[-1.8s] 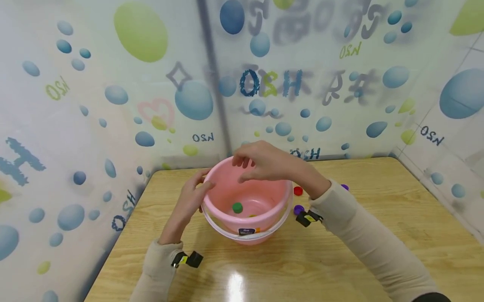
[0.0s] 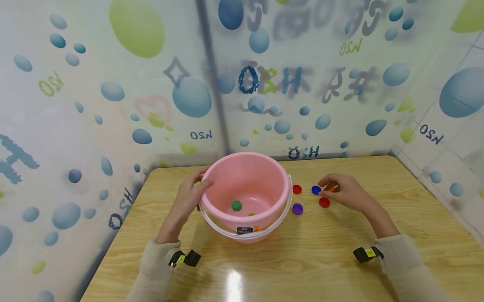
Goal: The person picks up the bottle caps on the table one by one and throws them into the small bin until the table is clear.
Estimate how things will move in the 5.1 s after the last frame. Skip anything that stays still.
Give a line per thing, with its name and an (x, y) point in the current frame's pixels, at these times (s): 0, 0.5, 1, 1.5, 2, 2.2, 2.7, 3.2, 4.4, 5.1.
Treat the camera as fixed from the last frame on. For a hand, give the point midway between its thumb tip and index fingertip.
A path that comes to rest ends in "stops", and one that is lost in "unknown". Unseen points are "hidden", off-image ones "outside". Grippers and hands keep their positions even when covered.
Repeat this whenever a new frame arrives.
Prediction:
right hand: (316, 190) (318, 194) (319, 197) (316, 200) (316, 202) (317, 203) (317, 203) (317, 203) (319, 201) (319, 198)

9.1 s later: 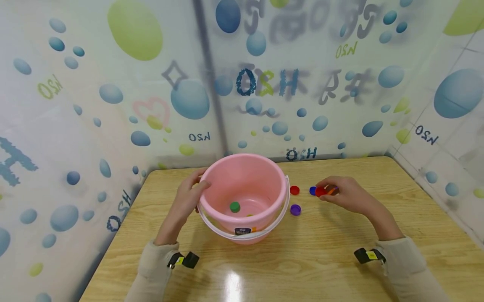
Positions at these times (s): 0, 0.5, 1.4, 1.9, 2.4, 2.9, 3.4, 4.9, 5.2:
red bottle cap: (320, 192) (319, 191) (318, 191) (317, 191) (315, 190) (315, 189) (313, 186) (293, 170) (284, 167)
right hand: (315, 193) (315, 193) (312, 193) (311, 193) (310, 191) (309, 190) (308, 188) (287, 174) (276, 171)

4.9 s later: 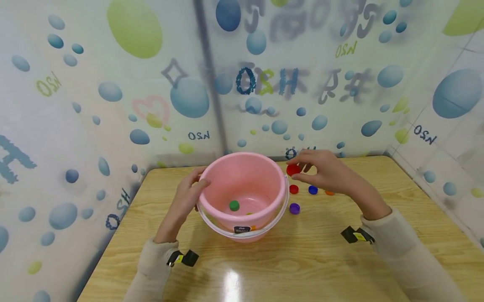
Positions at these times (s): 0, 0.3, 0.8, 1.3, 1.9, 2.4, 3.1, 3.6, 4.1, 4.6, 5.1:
red bottle cap: (293, 169) (284, 166) (267, 162) (258, 161) (253, 161) (250, 159) (255, 202) stops
right hand: (287, 173) (276, 170) (260, 166) (250, 165) (245, 166) (239, 162) (244, 169) (263, 173) (282, 169) (294, 183) (295, 194)

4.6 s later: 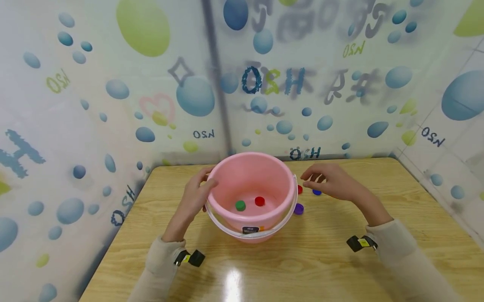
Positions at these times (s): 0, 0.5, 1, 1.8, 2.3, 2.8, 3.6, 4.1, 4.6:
right hand: (299, 183) (299, 195) (300, 198) (296, 204) (294, 208) stops

